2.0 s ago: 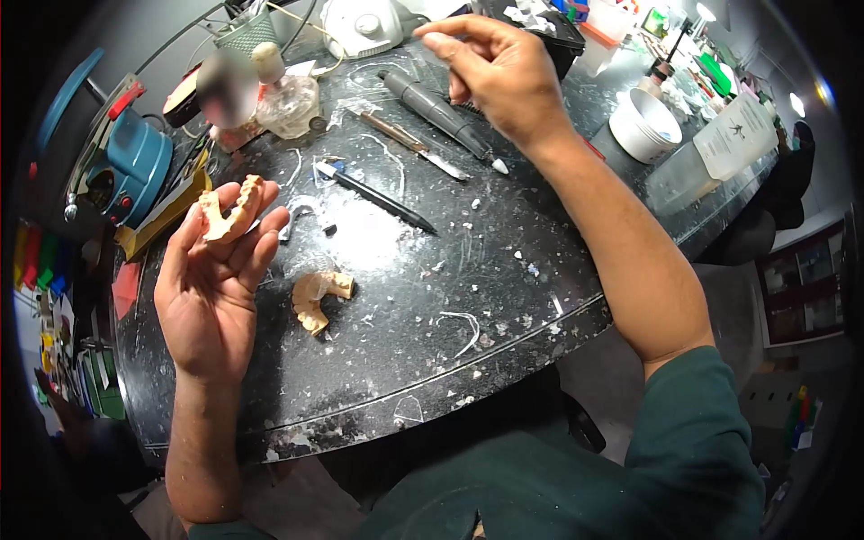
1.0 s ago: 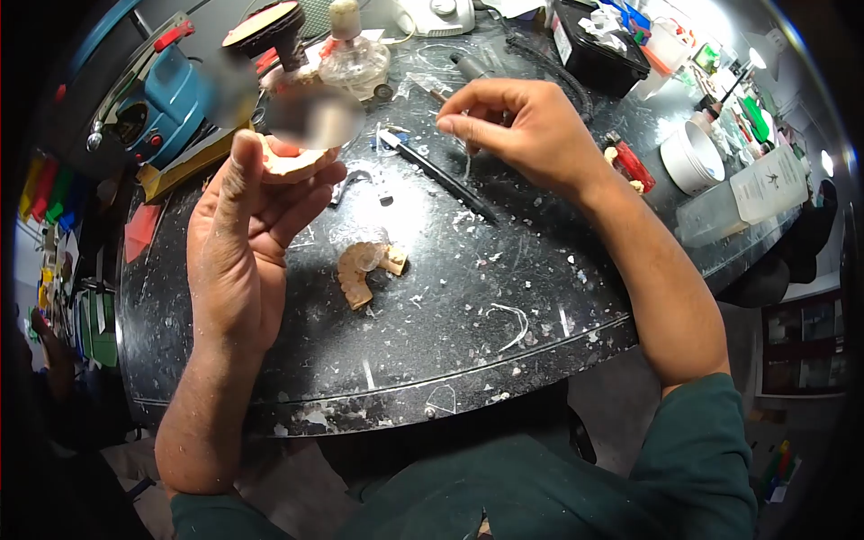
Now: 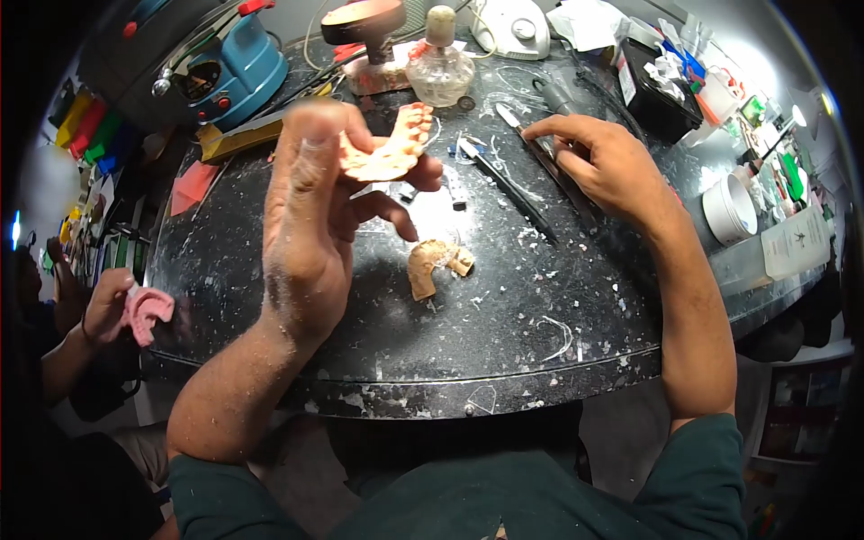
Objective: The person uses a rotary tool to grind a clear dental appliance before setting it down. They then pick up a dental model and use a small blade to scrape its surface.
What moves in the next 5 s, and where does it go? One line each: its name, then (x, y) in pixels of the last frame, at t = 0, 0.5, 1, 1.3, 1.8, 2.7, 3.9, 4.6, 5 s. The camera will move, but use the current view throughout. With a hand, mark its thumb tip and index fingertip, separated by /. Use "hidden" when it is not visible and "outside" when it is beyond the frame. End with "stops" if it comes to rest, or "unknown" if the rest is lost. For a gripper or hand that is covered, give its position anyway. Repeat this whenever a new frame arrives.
peach dental arch model: (383, 155) (334, 175) (328, 203) (342, 214) (347, 220) (350, 218) (350, 213) (358, 223) (357, 230)
small knife with dark handle: (547, 159) (528, 137) (576, 55) (654, 52) (557, 201) hidden (620, 111) (537, 80) (514, 95)
left hand: (299, 115)/(366, 145) (273, 112)/(335, 163) (234, 136)/(329, 178) (255, 156)/(363, 161) (233, 130)/(379, 140) (250, 140)/(376, 149) (317, 129)/(422, 154) (327, 133)/(441, 157) (330, 132)/(458, 230)
right hand: (560, 155)/(532, 134) (549, 140)/(540, 119) (584, 86)/(575, 47) (639, 95)/(594, 117) (560, 232)/(549, 160) unknown

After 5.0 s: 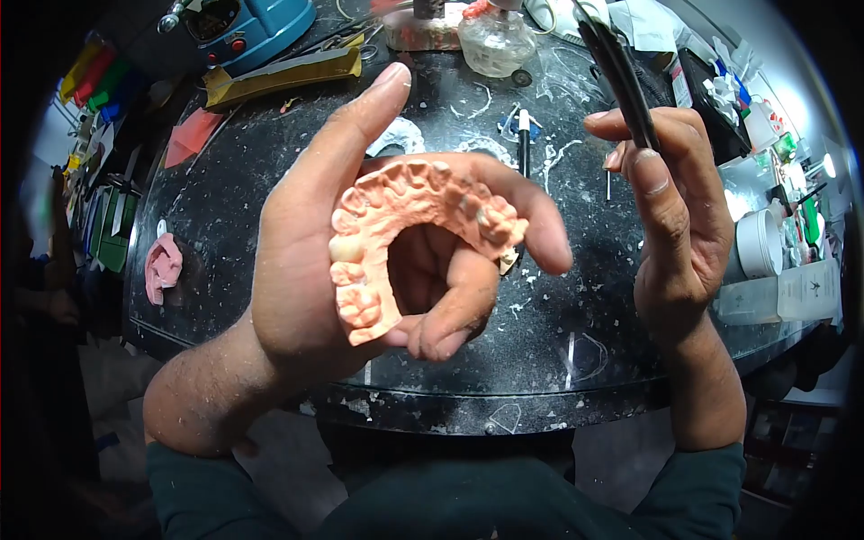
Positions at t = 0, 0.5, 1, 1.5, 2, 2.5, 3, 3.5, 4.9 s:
peach dental arch model: (405, 216) (408, 223) (429, 239) (443, 218) (456, 250) (462, 247) (460, 244) (459, 242) (450, 237)
small knife with dark handle: (625, 84) (619, 90) (617, 98) (696, 224) (579, 332) (569, 341) (570, 336) (568, 339) (569, 359)
left hand: (378, 74)/(547, 240) (429, 102)/(575, 295) (453, 124)/(562, 305) (434, 97)/(558, 221) (437, 109)/(540, 182) (463, 159)/(553, 128) (434, 80)/(537, 195) (434, 105)/(547, 177) (496, 265)/(480, 31)
right hand: (651, 167)/(610, 127) (649, 181)/(608, 127) (648, 189)/(604, 132) (748, 243)/(695, 160) (542, 385)/(608, 340) (530, 378)/(586, 328) (523, 394)/(583, 326) (526, 389)/(576, 328) (530, 404)/(596, 352)

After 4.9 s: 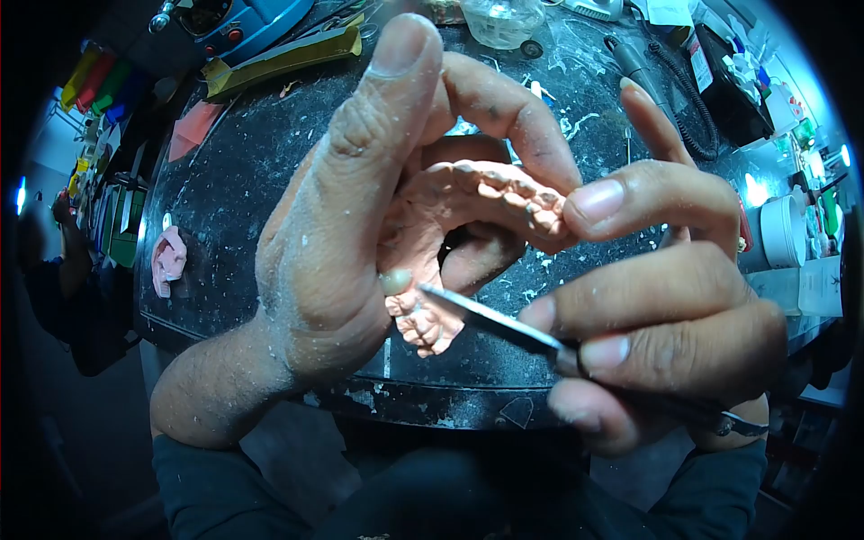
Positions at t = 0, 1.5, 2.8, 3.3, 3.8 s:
peach dental arch model: (439, 216) (346, 150) (383, 58) (299, 67) (350, 24)
small knife with dark handle: (583, 363) (587, 319) (599, 72) (587, 115) (614, 108)
left hand: (501, 248)/outside outside/(431, 6) (282, 24)/outside (272, 23)/(379, 3) (384, 42)/outside
right hand: (536, 412)/(615, 357) (526, 335)/(616, 324) (611, 100)/(598, 80) (601, 132)/(598, 106) (637, 99)/(646, 106)

